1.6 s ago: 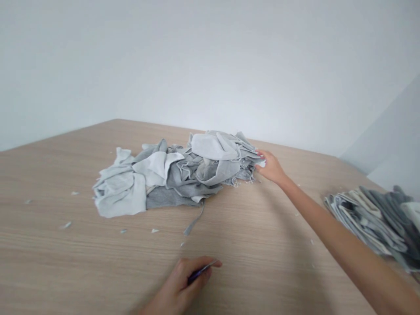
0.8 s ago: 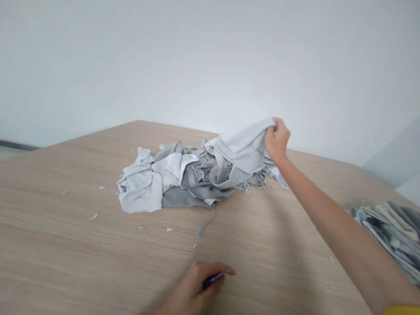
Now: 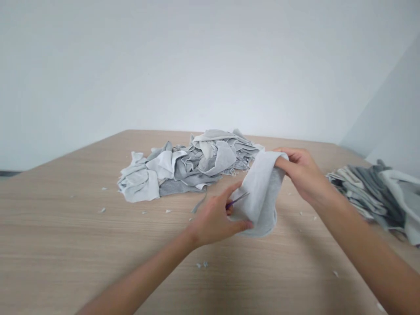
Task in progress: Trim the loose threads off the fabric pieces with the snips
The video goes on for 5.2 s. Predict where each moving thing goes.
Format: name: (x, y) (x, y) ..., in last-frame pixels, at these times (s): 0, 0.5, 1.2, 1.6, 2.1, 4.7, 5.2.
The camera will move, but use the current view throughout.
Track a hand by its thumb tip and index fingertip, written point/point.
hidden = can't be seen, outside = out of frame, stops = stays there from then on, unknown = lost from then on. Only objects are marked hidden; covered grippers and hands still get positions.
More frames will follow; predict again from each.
purple thread snips: (235, 201) (221, 192) (252, 208) (222, 180) (202, 150) (172, 243) (186, 265)
light grey hemmed fabric piece: (261, 194) (270, 216) (285, 231) (274, 219) (267, 188) (255, 243) (259, 246)
left hand: (251, 224)/(242, 185) (242, 195)/(225, 210) (273, 216)/(262, 193) (229, 182)/(233, 182) (219, 153)/(211, 160) (182, 256)/(192, 246) (189, 272)/(201, 268)
right hand: (265, 161)/(268, 168) (304, 163)/(312, 170) (271, 189)/(284, 189) (304, 207)/(304, 206) (353, 182)/(342, 179) (240, 293)/(236, 273) (241, 271)/(237, 271)

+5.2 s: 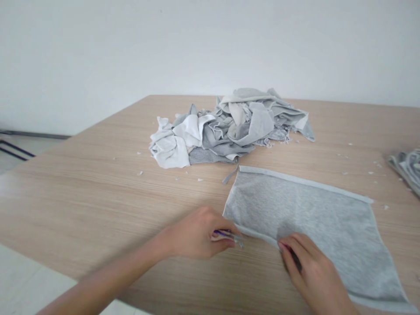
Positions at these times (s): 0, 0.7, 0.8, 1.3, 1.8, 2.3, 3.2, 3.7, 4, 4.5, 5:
purple thread snips: (226, 235) (197, 225) (196, 211) (194, 184) (222, 179) (220, 181) (218, 190) (223, 193) (225, 193) (227, 194) (232, 191)
light grey hemmed fabric piece: (308, 229) (311, 227) (310, 227) (310, 227) (309, 225) (297, 217) (288, 210) (293, 209) (295, 211) stops
left hand: (230, 243)/(243, 241) (195, 224)/(211, 208) (193, 211)/(207, 196) (195, 183)/(206, 174) (232, 181)/(238, 177) (220, 177)/(229, 186) (225, 186)/(231, 194) (227, 194)/(235, 186) (228, 196)/(232, 185) (231, 196)/(235, 184) (233, 195)/(236, 183)
right hand: (284, 250)/(278, 248) (281, 252)/(275, 245) (276, 255)/(274, 246) (279, 257)/(273, 251) (288, 255)/(280, 250) (280, 231)/(272, 225) (235, 193)/(232, 195) (238, 189)/(233, 190) (238, 189)/(235, 191) stops

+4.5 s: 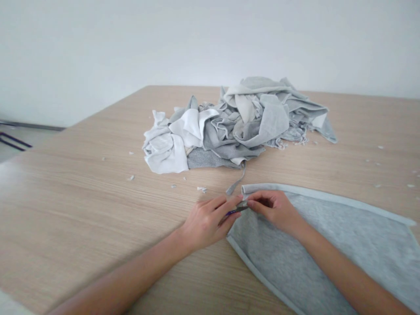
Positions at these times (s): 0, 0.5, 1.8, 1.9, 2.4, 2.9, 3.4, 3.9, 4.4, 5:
purple thread snips: (233, 212) (239, 208) (244, 204) (244, 204) (237, 209) (244, 205) (243, 205) (245, 204) stops
light grey hemmed fabric piece: (323, 245) (326, 248) (329, 256) (330, 255) (331, 256) (328, 254) (322, 251) stops
right hand: (246, 204)/(242, 206) (246, 203)/(245, 208) (248, 203)/(246, 205) (249, 203)/(246, 204) (250, 201)/(248, 204) stops

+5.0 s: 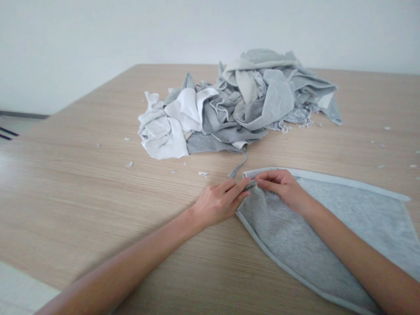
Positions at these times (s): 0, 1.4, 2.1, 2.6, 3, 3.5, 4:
light grey hemmed fabric piece: (325, 229) (325, 220) (324, 221) (327, 226) (331, 232) (334, 234) (334, 235)
left hand: (246, 196)/(249, 182) (244, 197)/(249, 179) (245, 196)/(252, 180) (247, 196)/(253, 182) (248, 196)/(253, 181) (251, 195)/(259, 179) (252, 196)/(258, 180)

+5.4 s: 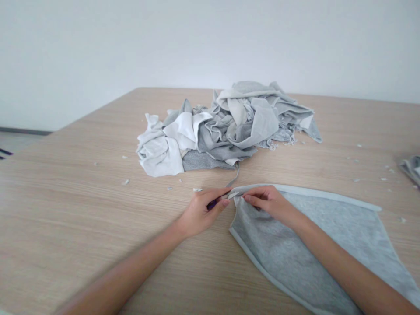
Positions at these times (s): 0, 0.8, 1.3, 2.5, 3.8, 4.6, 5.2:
purple thread snips: (215, 202) (218, 207) (218, 208) (219, 210) hidden (224, 206) (232, 226)
light grey hemmed fabric piece: (312, 243) (313, 251) (311, 250) (309, 245) (296, 248) (303, 237) (307, 235)
left hand: (228, 200)/(233, 191) (227, 209)/(233, 197) stops
right hand: (243, 201)/(241, 202) (257, 213)/(251, 211) (258, 212)/(253, 219) (259, 212)/(256, 218) (200, 187)/(187, 195) (296, 199)/(291, 185) (302, 186)/(296, 186)

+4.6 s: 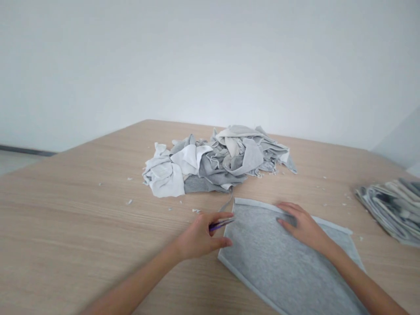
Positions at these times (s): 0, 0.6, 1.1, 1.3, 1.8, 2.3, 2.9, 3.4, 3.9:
purple thread snips: (222, 223) (227, 246) (217, 243) (217, 235) (225, 248) (240, 268) (245, 270) (259, 283) (340, 314)
light grey hemmed fabric piece: (289, 255) (292, 253) (279, 256) (279, 253) (279, 253) (279, 253) (286, 253) (284, 253) (283, 248)
left hand: (231, 243)/(233, 217) (225, 249)/(234, 236) (213, 241)/(224, 237) (216, 236)/(228, 231) (232, 251)/(240, 243) (243, 272)/(253, 264) (247, 275)/(257, 265) (261, 287)/(273, 279) outside
right hand: (281, 220)/(276, 208) (285, 208)/(281, 209) (376, 223)/(371, 219) (391, 245)/(385, 242) (419, 307)/(408, 296) outside outside outside outside

